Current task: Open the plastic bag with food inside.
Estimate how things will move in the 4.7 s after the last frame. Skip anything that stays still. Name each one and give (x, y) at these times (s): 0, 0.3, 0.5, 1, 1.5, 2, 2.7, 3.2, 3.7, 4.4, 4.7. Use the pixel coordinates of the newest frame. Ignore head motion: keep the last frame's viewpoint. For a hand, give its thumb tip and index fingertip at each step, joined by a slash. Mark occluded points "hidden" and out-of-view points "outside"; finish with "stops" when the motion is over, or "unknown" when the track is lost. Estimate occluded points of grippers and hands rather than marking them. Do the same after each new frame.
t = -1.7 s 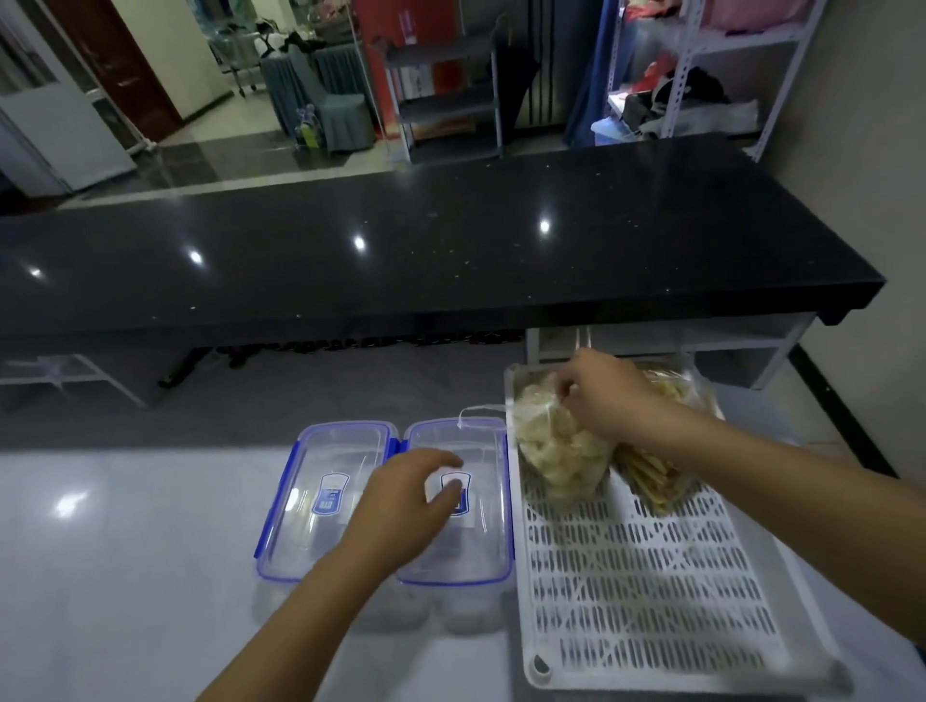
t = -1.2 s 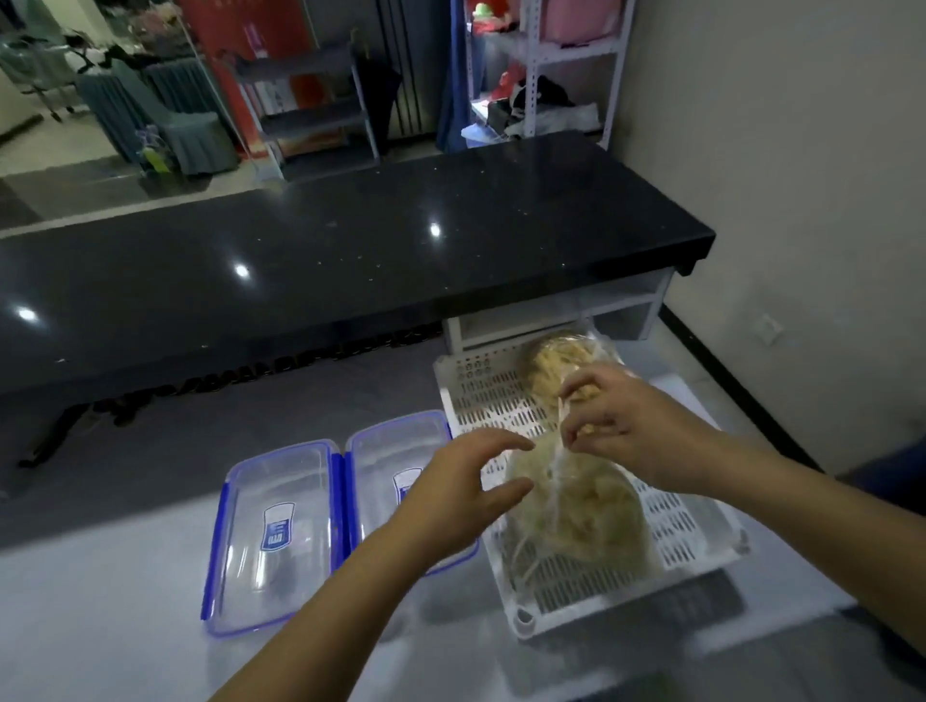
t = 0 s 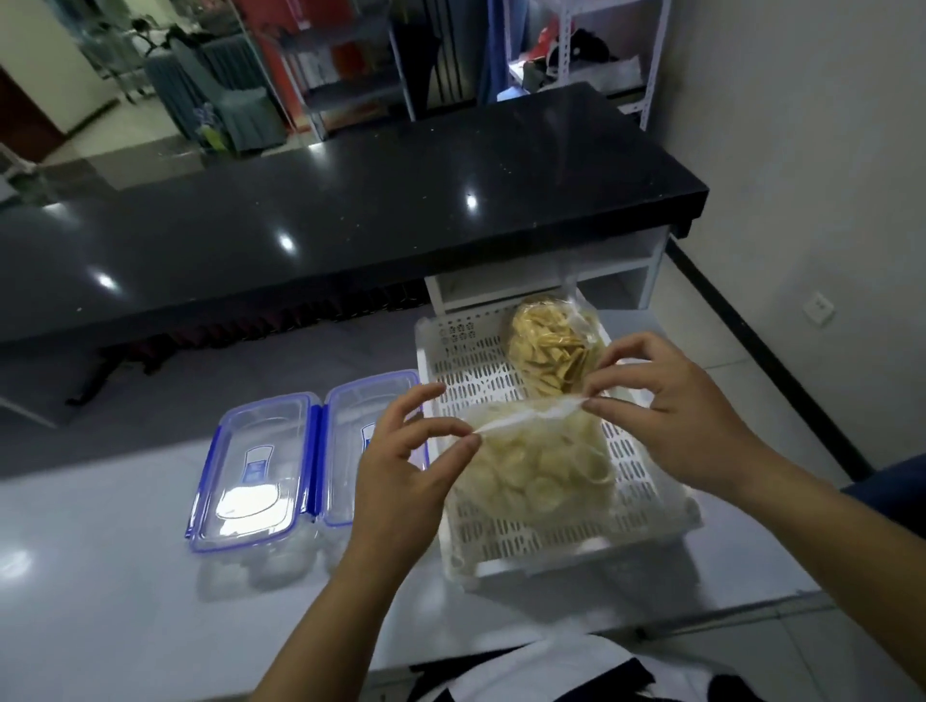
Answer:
plastic bag of white puffed snacks: (532, 463) (537, 486) (533, 495) (546, 451) (549, 470) (551, 465) (555, 467) (556, 475) stops
left hand: (476, 442)/(474, 439) (485, 482)/(482, 458) (514, 463)/(517, 422) (473, 392)/(481, 374) (456, 409)/(463, 410) (470, 429)/(469, 391) (399, 368)/(403, 334) (364, 344)/(427, 316) (413, 384)/(452, 340) (450, 341)/(465, 331) (528, 346)/(529, 324)
right hand: (583, 407)/(580, 404) (576, 447)/(562, 426) (546, 470)/(541, 455) (592, 371)/(593, 385) (636, 388)/(625, 399) (622, 311)/(605, 304) (712, 284)/(622, 291) (728, 236)/(623, 289) (756, 267)/(643, 305) (629, 346)/(612, 323) (590, 327)/(587, 306)

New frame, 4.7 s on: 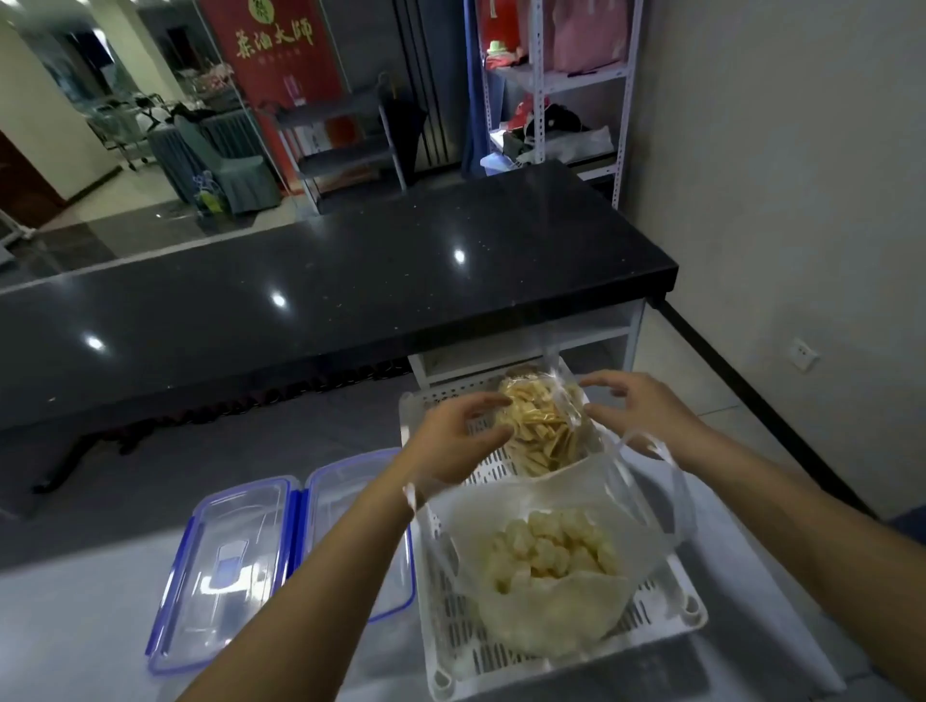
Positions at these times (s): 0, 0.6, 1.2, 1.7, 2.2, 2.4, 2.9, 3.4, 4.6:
plastic bag of yellow snack sticks: (541, 421) (546, 432) (501, 444) (504, 449) (522, 455) (514, 444) (520, 442) (519, 442) (510, 431)
left hand: (512, 428)/(512, 403) (540, 388)/(541, 389) (463, 448)/(463, 442) (474, 414)/(481, 406) (514, 407)/(512, 402) (498, 389)/(495, 384) (459, 443)/(458, 440) (491, 401)/(476, 382) (404, 328)/(418, 302)
right hand: (574, 404)/(570, 382) (559, 385)/(562, 387) (524, 401)/(522, 399) (513, 430)/(512, 418) (526, 418)/(524, 416) (525, 399)/(526, 400) (554, 418)/(553, 405) (510, 410)/(509, 412) (576, 280)/(552, 294)

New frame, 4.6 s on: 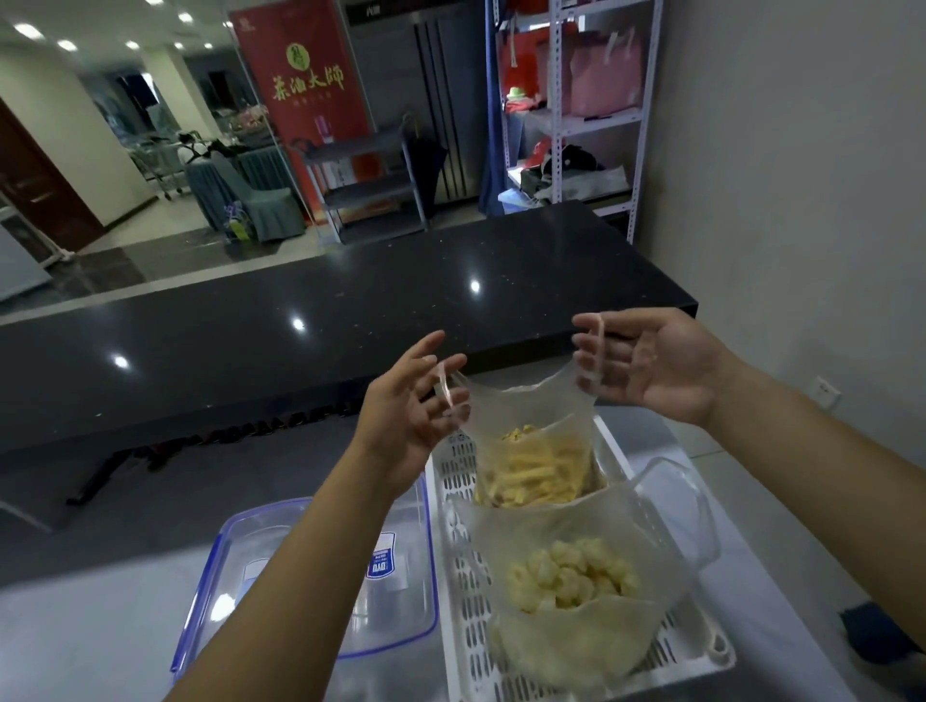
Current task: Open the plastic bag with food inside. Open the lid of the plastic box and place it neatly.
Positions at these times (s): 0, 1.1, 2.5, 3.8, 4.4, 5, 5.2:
clear lid with blue rim: (249, 579) (249, 579) (245, 586) (150, 662) (175, 658) (154, 661) (150, 659)
clear plastic box with blue latches: (239, 596) (239, 596) (243, 610) (155, 686) (182, 681) (189, 667) (189, 667)
left hand: (436, 358)/(449, 334) (441, 366)/(420, 318) (201, 637)/(200, 580) outside/(89, 652) outside/(86, 651) outside/(80, 674) outside/(81, 667)
right hand: (601, 317)/(576, 329) (558, 320)/(547, 277) (236, 675)/(269, 585) outside/(189, 659) (201, 682)/(233, 637) outside/(165, 672) outside/(154, 679)

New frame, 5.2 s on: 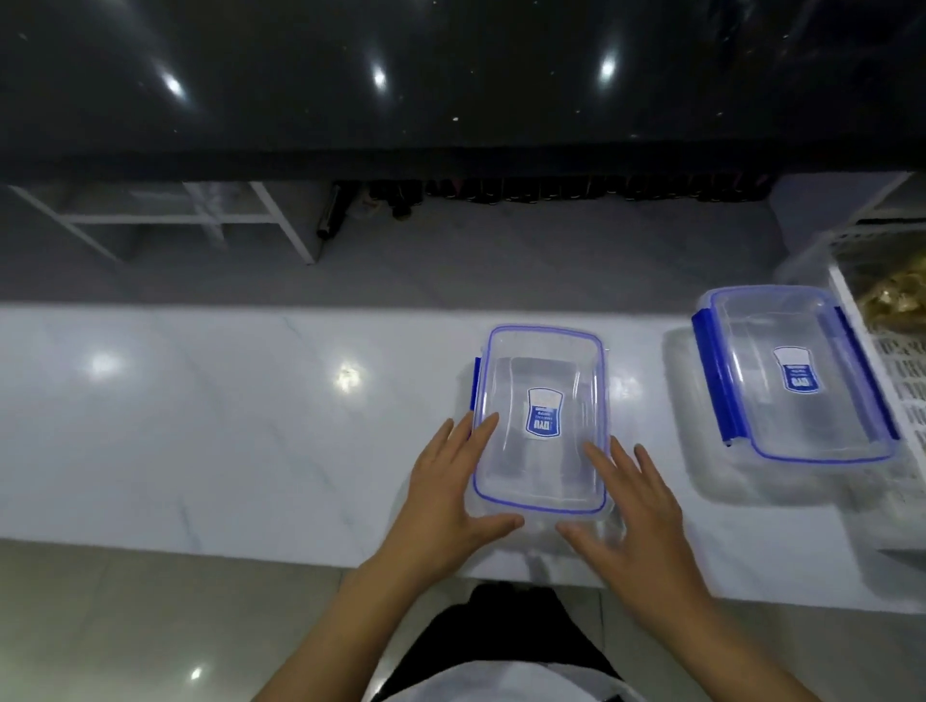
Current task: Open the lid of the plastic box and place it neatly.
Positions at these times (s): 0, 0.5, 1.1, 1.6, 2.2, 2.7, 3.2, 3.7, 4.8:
clear lid with blue rim: (543, 417) (397, 383) (187, 393) stops
clear plastic box with blue latches: (538, 431) (538, 431) (538, 431) (538, 431) (538, 431) (515, 391) (499, 366) stops
clear lid with blue rim: (797, 372) (797, 372) (797, 372) (797, 372) (797, 372) (797, 372) (797, 372) (769, 380) (682, 479)
clear plastic box with blue latches: (787, 389) (787, 389) (787, 389) (787, 389) (787, 389) (787, 389) (787, 389) (745, 396) (664, 489)
left hand: (525, 514)/(489, 410) (369, 498)/(330, 391) (147, 471)/(139, 395) (130, 474)/(106, 390) (371, 468)/(398, 422) (467, 407)/(473, 393) (464, 376)/(442, 340) (707, 429)/(670, 388) (603, 509)/(601, 465)
right hand: (556, 519)/(588, 439) (402, 500)/(429, 402) (152, 481)/(200, 409) (158, 478)/(197, 407) (586, 513)/(614, 493) (607, 415)/(581, 395) (644, 389)/(620, 366) (721, 434)/(769, 377) (794, 541)/(782, 506)

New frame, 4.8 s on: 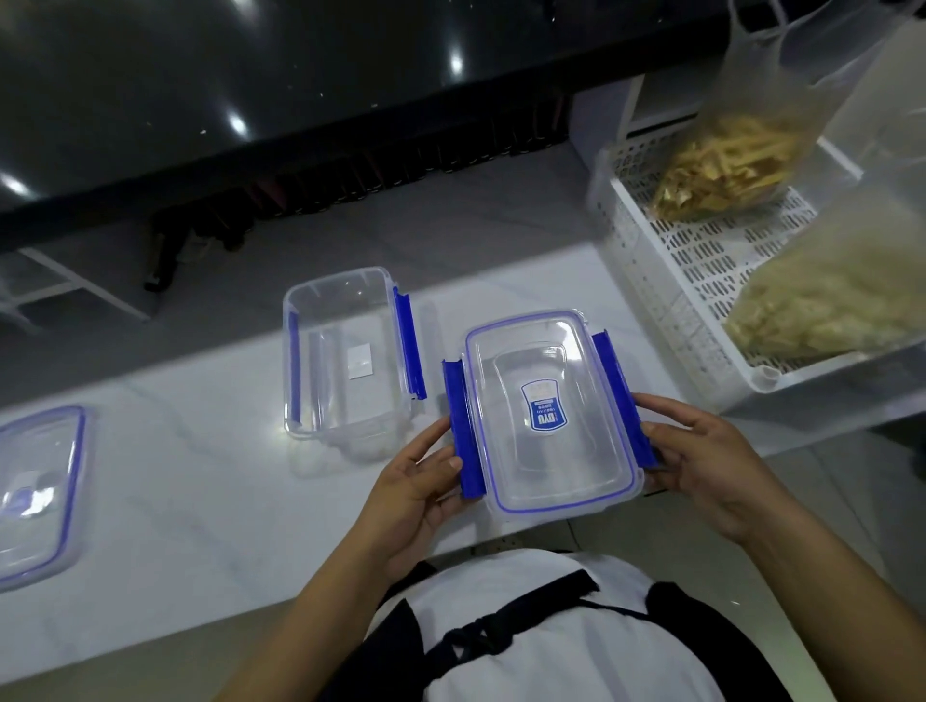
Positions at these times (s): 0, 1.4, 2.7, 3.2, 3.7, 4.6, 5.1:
clear lid with blue rim: (546, 410) (544, 282) outside (35, 491) (59, 472) (67, 428) (67, 428)
clear plastic box with blue latches: (546, 426) (528, 302) stops
left hand: (462, 460)/(460, 420) (556, 363)/(504, 278) outside outside outside (17, 630)/outside outside/(411, 618)
right hand: (637, 430)/(623, 403) (578, 369)/(587, 278) outside (27, 575)/(34, 505) (45, 553)/(55, 483) (58, 599)/(140, 499) outside/(605, 655)

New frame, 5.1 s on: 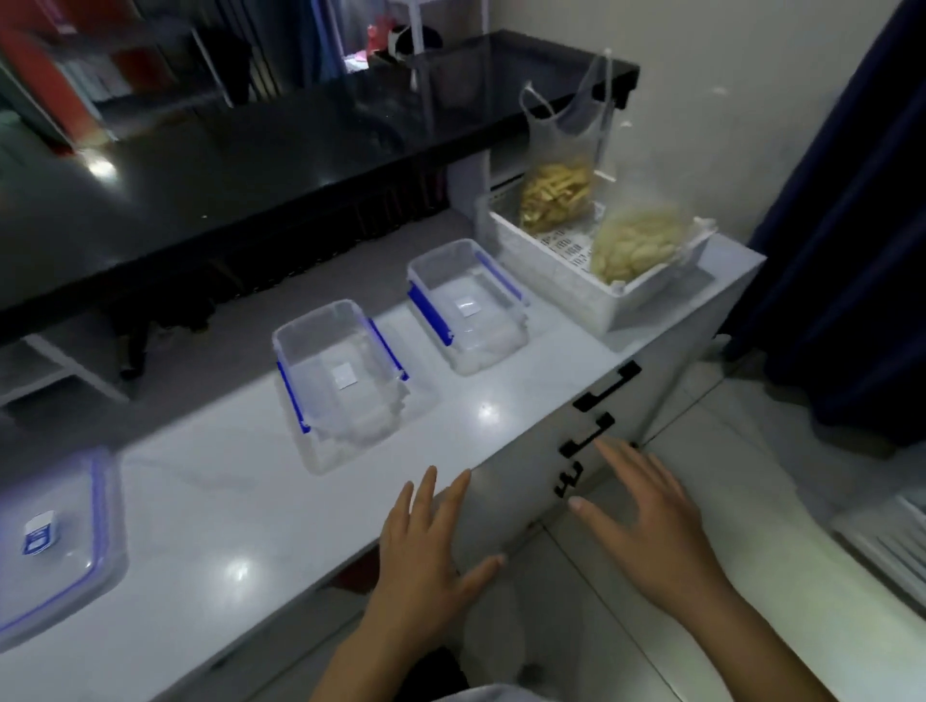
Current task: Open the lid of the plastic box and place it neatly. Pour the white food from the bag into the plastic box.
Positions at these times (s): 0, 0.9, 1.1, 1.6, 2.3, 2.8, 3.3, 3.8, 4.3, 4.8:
plastic bag of white puffed snacks: (637, 243) (637, 243) (637, 254) (633, 243) (633, 203) (592, 222) (554, 256) (545, 256) (531, 255) (522, 263)
left hand: (500, 558)/(464, 470) (667, 146)/(630, 72) (699, 126)/(664, 55) (696, 72)/(657, 33) outside (530, 56)/outside (429, 224)/(388, 184) (422, 218)/(386, 184) (415, 254)/(383, 230) (409, 270)/(386, 238)
right hand: (568, 498)/(591, 433) (748, 136)/(755, 122) (722, 109)/(721, 108) (772, 138)/(750, 136) (711, 146)/(672, 163) (645, 172)/(622, 173) (582, 201)/(583, 177) (570, 201)/(570, 181) (549, 194)/(550, 169) (548, 192)/(546, 170)

